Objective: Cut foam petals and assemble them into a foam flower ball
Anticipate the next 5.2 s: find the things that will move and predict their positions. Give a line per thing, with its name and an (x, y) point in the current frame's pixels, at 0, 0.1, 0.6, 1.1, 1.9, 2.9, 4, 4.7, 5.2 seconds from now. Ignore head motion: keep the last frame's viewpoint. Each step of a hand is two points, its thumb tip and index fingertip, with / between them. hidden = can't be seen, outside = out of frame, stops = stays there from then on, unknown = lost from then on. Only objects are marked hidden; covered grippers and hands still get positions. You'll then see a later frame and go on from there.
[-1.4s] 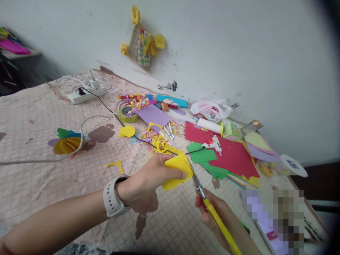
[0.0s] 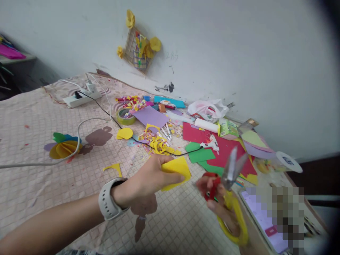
scissors with yellow and red handles: (226, 188) (231, 178) (205, 166) (212, 163) (179, 199) (188, 193) (189, 194) stops
yellow foam piece: (176, 172) (179, 175) (178, 175) (175, 160) (160, 146) (169, 156) stops
left hand: (187, 179)/(183, 179) (189, 183)/(184, 183) (187, 186)/(177, 186) (187, 168)/(186, 165) (171, 147)/(171, 147) (182, 159)/(181, 160) (183, 159)/(184, 158) (184, 160)/(184, 161) (182, 159)/(182, 157)
right hand: (206, 203)/(206, 193) (201, 189)/(207, 183) (186, 179)/(190, 173) (187, 162)/(192, 162) (171, 223)/(160, 200) (181, 204)/(170, 193) (182, 202)/(176, 199) (182, 201)/(177, 200) (181, 200)/(180, 202)

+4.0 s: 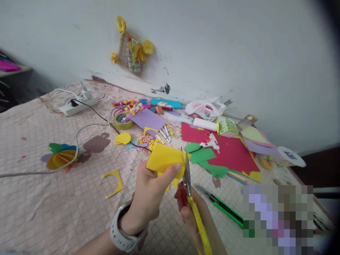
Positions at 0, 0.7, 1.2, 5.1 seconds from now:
yellow foam piece: (167, 161) (167, 161) (166, 159) (174, 165)
left hand: (180, 163)/(181, 162) (180, 164)/(181, 165) (179, 163)/(179, 161) (188, 172)/(188, 170)

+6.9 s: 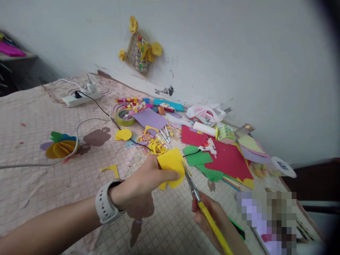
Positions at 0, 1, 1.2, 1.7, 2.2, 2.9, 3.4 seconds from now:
left hand: (182, 176)/(183, 176) (181, 179)/(180, 179) (182, 179)/(181, 179) (180, 179)/(181, 178) (180, 181)/(182, 178) stops
right hand: (194, 214)/(195, 216) (192, 213)/(194, 218) (192, 214)/(195, 220) stops

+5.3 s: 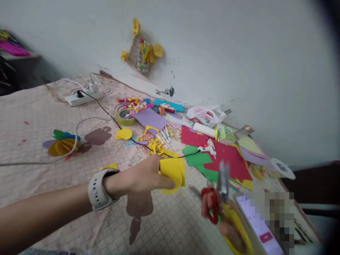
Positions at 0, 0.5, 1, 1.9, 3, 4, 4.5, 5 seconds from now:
scissors with yellow and red handles: (223, 202) (210, 165) (210, 169) (189, 203) hidden (197, 203) stops
yellow foam piece: (172, 174) (180, 187) (174, 173) (171, 167) (176, 172) (176, 174) stops
left hand: (174, 188)/(180, 187) (177, 200)/(176, 202) (180, 171)/(177, 174) (178, 166)/(175, 168) (184, 171)/(180, 177) (186, 174)/(182, 178) stops
right hand: (214, 224)/(208, 212) (183, 181)/(190, 174) (182, 181)/(182, 176) (187, 220)/(175, 207) unknown

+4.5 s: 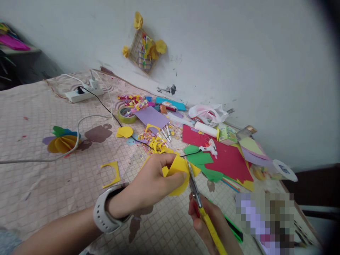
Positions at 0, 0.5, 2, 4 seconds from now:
yellow foam piece: (178, 175) (178, 176) (172, 182) (174, 185)
left hand: (190, 176)/(184, 179) (190, 176)/(184, 179) (186, 181)/(183, 186) (187, 186)/(180, 188)
right hand: (195, 218)/(190, 220) (195, 217)/(192, 220) (197, 224)/(197, 227) (200, 221)/(188, 215)

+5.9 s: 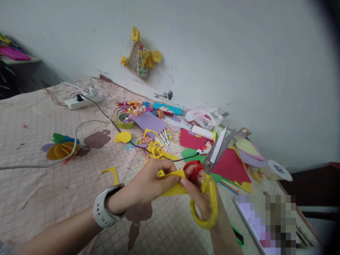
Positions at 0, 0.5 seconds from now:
yellow foam piece: (174, 183) (165, 165)
left hand: (182, 176)/(173, 185) (174, 158)/(165, 168)

